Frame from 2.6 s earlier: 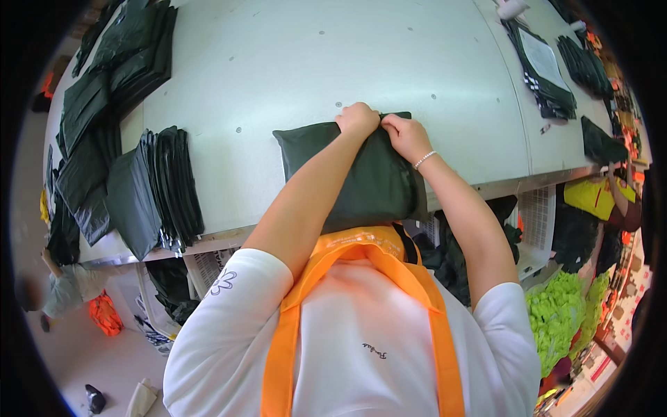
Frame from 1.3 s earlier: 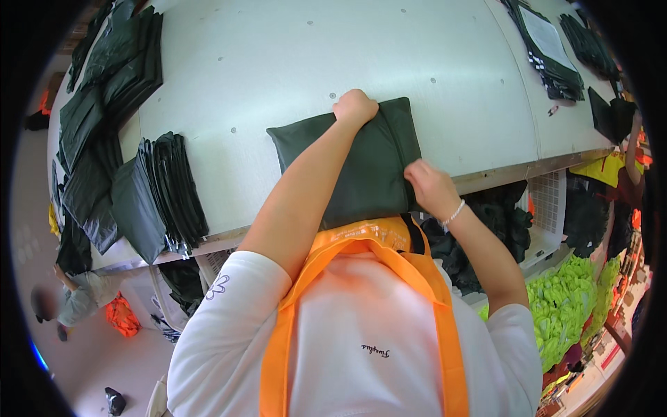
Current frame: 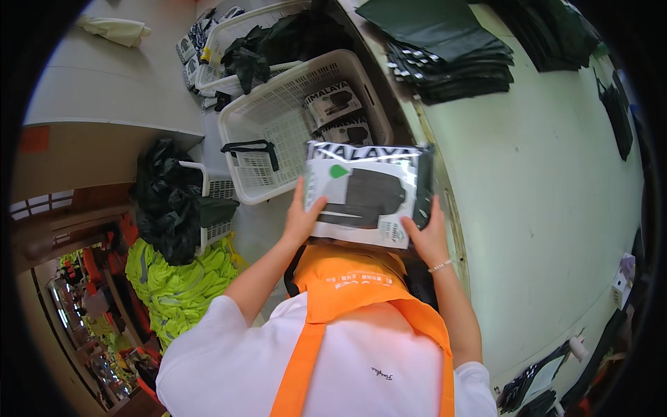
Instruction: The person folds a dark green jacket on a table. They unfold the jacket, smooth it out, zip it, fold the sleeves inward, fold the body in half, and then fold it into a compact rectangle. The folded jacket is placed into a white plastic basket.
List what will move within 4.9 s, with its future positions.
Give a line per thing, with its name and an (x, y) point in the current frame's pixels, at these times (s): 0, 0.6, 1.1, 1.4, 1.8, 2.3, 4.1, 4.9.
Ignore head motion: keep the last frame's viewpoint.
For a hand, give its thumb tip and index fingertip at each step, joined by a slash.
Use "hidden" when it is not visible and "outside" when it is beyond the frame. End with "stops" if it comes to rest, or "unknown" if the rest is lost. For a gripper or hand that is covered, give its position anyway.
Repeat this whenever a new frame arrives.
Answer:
dark green packaged jacket pouch with printed label: (367, 194) (365, 126) (365, 126) (365, 126) (365, 126) (365, 126) hidden hidden
dark green hooded jacket: hidden hidden (388, 334) (386, 338) (411, 354) (455, 386) (464, 280) (553, 338)
left hand: (324, 201)/(300, 178) (328, 173)/(316, 160) (462, 236)/(486, 230) (472, 266)/(502, 258) (440, 301)/(468, 301) (499, 357)/(481, 368) (596, 241)/(589, 251) (559, 90)/(563, 73)
right hand: (403, 221)/(436, 196) (389, 213)/(399, 208) (368, 294)/(365, 295) (384, 313)/(385, 328) (399, 367)/(396, 364) (403, 338)/(416, 333) (467, 303)/(479, 303) (581, 405)/(580, 406)

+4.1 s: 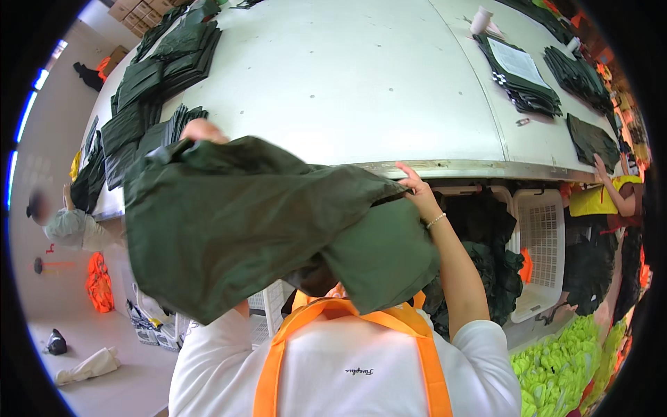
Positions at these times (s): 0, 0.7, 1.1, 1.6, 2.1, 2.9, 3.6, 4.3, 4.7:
dark green hooded jacket: (276, 224) (271, 140) (351, 127) (355, 115) (332, 135) (345, 127) (349, 111) (347, 114) (342, 130)
left hand: (182, 126)/(201, 122) (134, 156)/(132, 144) (265, 94)/(256, 107) (268, 97)/(254, 95) (363, 149)/(380, 160) (352, 160)/(355, 163) (340, 118)/(341, 114) (314, 116)/(308, 112) (357, 159)/(361, 150)
right hand: (403, 192)/(404, 177) (514, 8)/(522, 11) (412, 72)/(424, 77) (422, 78)/(432, 76) (408, 115)/(401, 113) (424, 113)/(428, 87) (363, 149)/(364, 154) (418, 112)/(422, 111) (423, 99)/(427, 104)

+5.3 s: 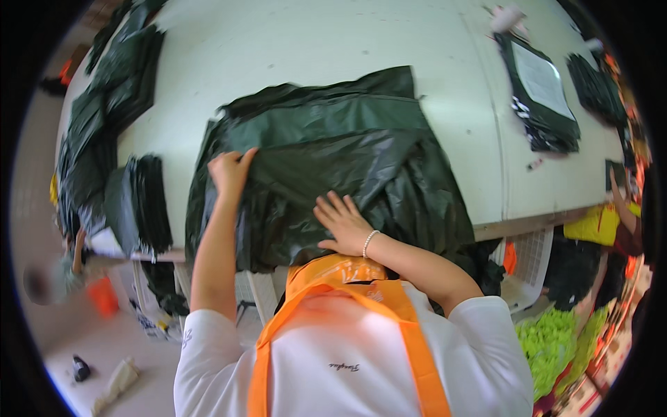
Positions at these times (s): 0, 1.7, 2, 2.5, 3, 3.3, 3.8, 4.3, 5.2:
dark green hooded jacket: (328, 177) (349, 157) (333, 162) (306, 185) (303, 183) (302, 187) (307, 188) (304, 189) (302, 180)
small pink thread snips: (535, 165) (407, 90) (459, 103) (494, 150) stops
left hand: (249, 157)/(237, 158) (389, 96)/(387, 98) (316, 105)/(312, 96) (235, 177)/(239, 185) (314, 166)/(319, 146) (319, 188)/(324, 164) (326, 194)/(323, 179) (314, 178)/(315, 171) (310, 168)/(313, 156)
right hand: (320, 241)/(316, 210) (403, 98)/(409, 95) (453, 109)/(459, 106) (403, 152)/(405, 152) (334, 174)/(327, 164) (346, 224)/(334, 202) (330, 174)/(349, 176) (326, 180)/(329, 172) (321, 130)/(326, 121)

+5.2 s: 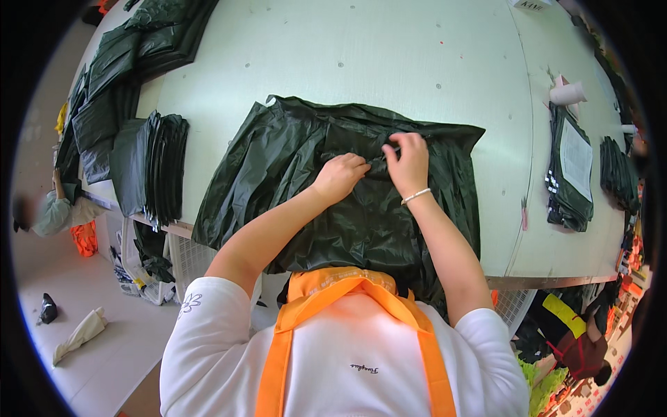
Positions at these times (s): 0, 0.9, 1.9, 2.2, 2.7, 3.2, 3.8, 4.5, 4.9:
dark green hooded jacket: (349, 188) (346, 190) (347, 197) (347, 191) (347, 194) (350, 190) (358, 187) (372, 183) (371, 183)
left hand: (361, 178)/(368, 169) (361, 170)/(364, 163) (359, 147)/(360, 136) (342, 104)/(342, 96) (350, 100)/(347, 96) (345, 112)/(350, 105) (401, 140)/(402, 115) (410, 138)/(407, 112) (420, 138)/(416, 122)
right hand: (384, 146)/(392, 140) (369, 164)/(370, 157) (375, 159)/(375, 145) (376, 146)/(375, 137) (380, 126)/(383, 126) (376, 124)/(387, 125) (412, 126)/(413, 117) (413, 124)/(415, 119) (432, 133)/(436, 130)

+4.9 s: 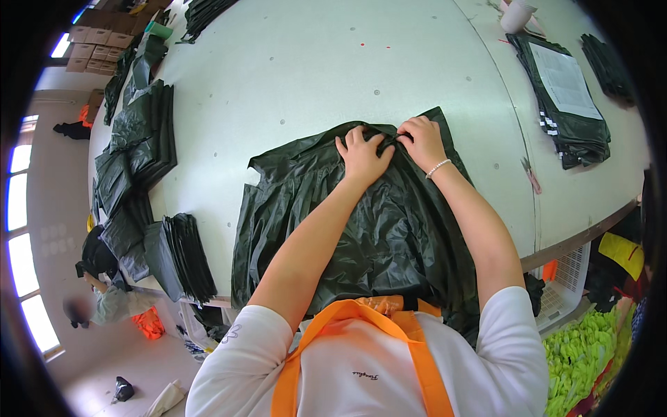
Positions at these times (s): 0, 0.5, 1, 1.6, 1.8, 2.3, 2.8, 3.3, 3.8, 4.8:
dark green hooded jacket: (360, 214) (355, 210) (362, 204) (363, 225) (356, 227) (322, 259) (309, 274) (308, 272) (308, 272) (313, 268)
small pink thread snips: (532, 176) (532, 176) (532, 176) (531, 171) (529, 174) (265, 227) (236, 243) (235, 244) (237, 243) (232, 237)
left hand: (390, 150)/(380, 135) (390, 135)/(386, 136) (340, 134)/(336, 139) (275, 206)/(259, 206) (280, 205)/(273, 210) (268, 206)/(270, 198) (265, 213)/(268, 204) (262, 213)/(266, 204) (260, 215)/(265, 206) (254, 214)/(259, 206)
right hand: (399, 139)/(402, 134) (394, 135)/(396, 134) (404, 128)/(408, 129) (533, 172)/(540, 163) (529, 171)/(536, 167) (299, 204)/(301, 193) (275, 209)/(276, 199) (273, 212)/(272, 201) (274, 212)/(273, 200) (269, 209)/(268, 196)

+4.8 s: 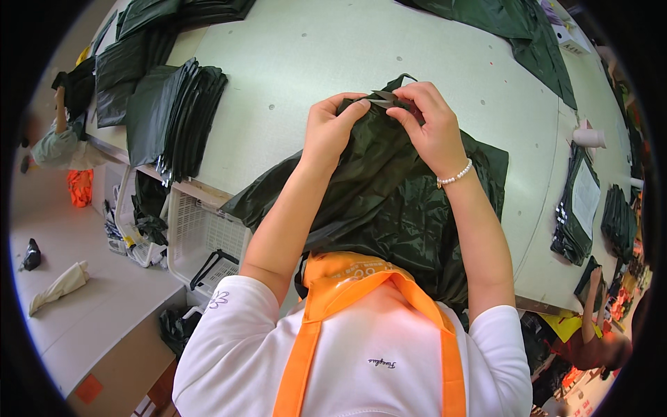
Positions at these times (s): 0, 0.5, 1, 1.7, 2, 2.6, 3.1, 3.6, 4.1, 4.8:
dark green hooded jacket: (386, 193) (383, 191) (376, 196) (382, 193) (388, 176) (429, 191) (417, 193) (425, 191) (430, 188) (423, 190)
small pink thread snips: (388, 101) (394, 98) (386, 99) (396, 97) (499, 144) (543, 174) (544, 175) (546, 197) (554, 185) (545, 225)
left hand: (364, 102)/(369, 100) (366, 100)/(371, 98) (364, 98)/(364, 93) (365, 97)/(367, 88) (335, 78)/(313, 59) (507, 167)/(500, 158) (492, 170)/(488, 164) (510, 169)/(507, 167) (513, 170)/(511, 168) (435, 165)/(431, 160)
right hand: (392, 109)/(402, 98) (396, 107)/(406, 96) (375, 109)/(391, 103) (379, 108)/(392, 106) (462, 136)/(474, 133) (511, 171)/(509, 170) (507, 165)/(503, 172) (520, 201)/(517, 201) (519, 183)/(516, 184) (535, 222)/(539, 224)

